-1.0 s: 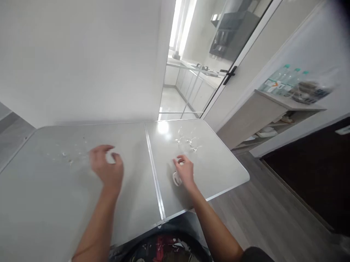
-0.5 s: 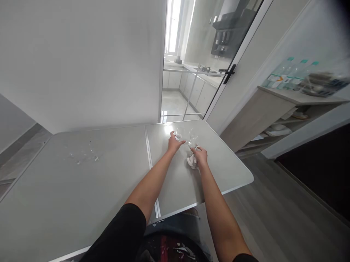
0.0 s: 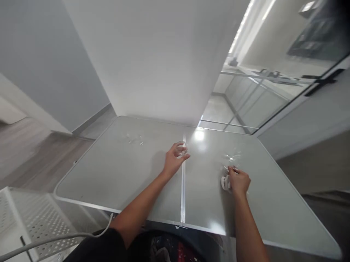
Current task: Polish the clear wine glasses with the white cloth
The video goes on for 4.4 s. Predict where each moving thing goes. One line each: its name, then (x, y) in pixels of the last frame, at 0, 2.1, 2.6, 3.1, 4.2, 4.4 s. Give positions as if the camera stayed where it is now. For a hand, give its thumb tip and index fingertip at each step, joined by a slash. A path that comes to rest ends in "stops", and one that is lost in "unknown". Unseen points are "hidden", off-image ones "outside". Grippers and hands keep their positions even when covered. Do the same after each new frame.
white cloth: hidden (212, 161) (154, 164) (165, 167) (174, 164) (174, 163)
clear wine glass: (233, 155) (217, 146) (151, 145) stops
clear wine glass: (181, 150) (125, 134) stops
left hand: (189, 155)/(183, 144) (144, 176)/(149, 179) (140, 172)/(144, 174) (135, 170)/(138, 171) (168, 147)/(165, 157) (169, 145)/(167, 156)

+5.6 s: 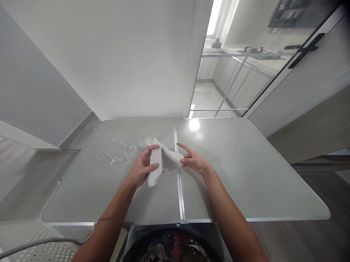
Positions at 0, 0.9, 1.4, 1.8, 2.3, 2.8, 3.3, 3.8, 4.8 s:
white cloth: (162, 159) (172, 160) (181, 155) (184, 150) (187, 147) (179, 159) (178, 163) (178, 160) (178, 167)
clear wine glass: (139, 147) (139, 147) (139, 147) (139, 147) (144, 146) (170, 156) (172, 161) (174, 159) (171, 165)
left hand: (158, 161)/(158, 148) (158, 160)/(159, 162) (157, 161)/(150, 154) (153, 159)/(136, 153) (151, 143)/(144, 138) (167, 160)/(167, 151) (171, 169)/(170, 164) (174, 165)/(174, 157) (172, 164)/(166, 172)
right hand: (183, 157)/(180, 143) (182, 158)/(182, 161) (189, 147)/(188, 150) (194, 144)/(192, 145) (198, 142)/(195, 143) (178, 156)/(176, 155) (178, 165)/(171, 151) (182, 150)/(182, 140) (181, 158)/(172, 154)

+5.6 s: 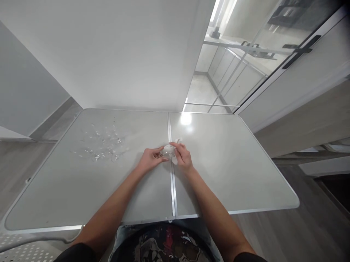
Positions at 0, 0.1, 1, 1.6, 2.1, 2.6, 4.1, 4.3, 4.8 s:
white cloth: (172, 153) (173, 153) (184, 140) (176, 152) (171, 150) (172, 151) (181, 150) (172, 145) (177, 154)
clear wine glass: (167, 153) (167, 152) (171, 149) (174, 157) (165, 145) (171, 155) (173, 151) (164, 147) (173, 155)
left hand: (168, 159)/(166, 154) (168, 158)/(165, 148) (164, 153)/(164, 150) (168, 161)/(169, 160) (162, 149)/(161, 154) (166, 159)/(166, 162) (166, 155)/(164, 153) (161, 151)/(161, 152) (168, 159)/(168, 157)
right hand: (177, 150)/(170, 145) (178, 147)/(173, 140) (186, 145)/(185, 136) (182, 146)/(178, 152) (176, 150)/(172, 147) (172, 150)/(169, 146) (184, 142)/(182, 145) (173, 152)/(169, 153) (178, 144)/(176, 147)

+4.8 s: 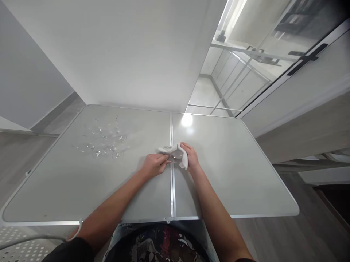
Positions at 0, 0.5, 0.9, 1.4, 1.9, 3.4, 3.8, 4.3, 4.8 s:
white cloth: (178, 154) (183, 147) (170, 146) (177, 158) (169, 145) (163, 164) (161, 167) (160, 167) (161, 164)
clear wine glass: (174, 156) (170, 152) (168, 153) (169, 150) hidden (160, 149) (159, 149) stops
left hand: (168, 159)/(169, 157) (166, 156)/(165, 158) (165, 158)/(164, 160) (165, 153)/(164, 151) (162, 157)/(162, 161) (160, 149)/(163, 143) (159, 149)/(160, 142) (160, 148)/(159, 141) (163, 149)/(158, 141)
right hand: (180, 145)/(178, 148) (196, 147)/(191, 147) (171, 155)/(167, 155) (180, 144)/(180, 149) (167, 155)/(164, 155) (166, 158)/(163, 161) (163, 159)/(164, 161) (164, 156)/(164, 159) (163, 156)/(164, 158)

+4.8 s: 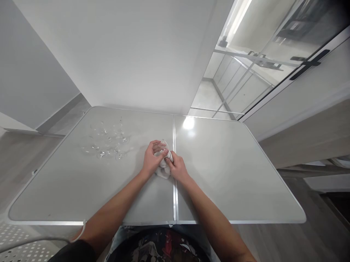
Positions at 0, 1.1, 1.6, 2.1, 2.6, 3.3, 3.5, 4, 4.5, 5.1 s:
white cloth: (164, 166) (173, 150) (171, 156) (174, 153) (174, 150) (166, 155) (178, 158) (191, 152) (193, 152) (199, 162)
clear wine glass: (161, 151) (157, 147) (160, 149) (160, 149) (161, 148) (167, 155) (175, 153) (192, 137) (194, 135) (195, 136)
left hand: (166, 151)/(162, 143) (164, 150)/(153, 140) (168, 153)/(156, 142) (169, 153)/(157, 142) (168, 152)/(158, 141) (174, 160)/(166, 144) (175, 162)/(168, 144) (156, 163)/(152, 160) (127, 160)/(110, 158) (132, 150)/(126, 146)
right hand: (166, 158)/(167, 160) (179, 148)/(173, 148) (173, 152)/(173, 152) (177, 149)/(175, 148) (172, 155)/(170, 147) (170, 159)/(170, 158) (180, 153)/(178, 150) (194, 140)/(193, 142) (195, 143)/(199, 141) (199, 154)/(199, 155)

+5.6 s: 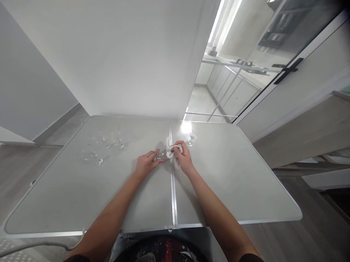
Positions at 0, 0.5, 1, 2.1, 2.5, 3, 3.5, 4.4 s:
white cloth: (172, 149) (178, 159) hidden (175, 165) (176, 161) (179, 161) (175, 165) (172, 148)
clear wine glass: (162, 154) (170, 158) (172, 157) (170, 162) (170, 159) (172, 159) (171, 160) (169, 160)
left hand: (164, 160)/(161, 152) (167, 165)/(166, 156) (170, 164)/(167, 154) (170, 168)/(169, 158) (168, 165)/(166, 155) (169, 166)/(167, 156) (169, 166)/(167, 156) (164, 164)/(167, 162)
right hand: (177, 147)/(177, 145) (179, 158)/(176, 144) unknown

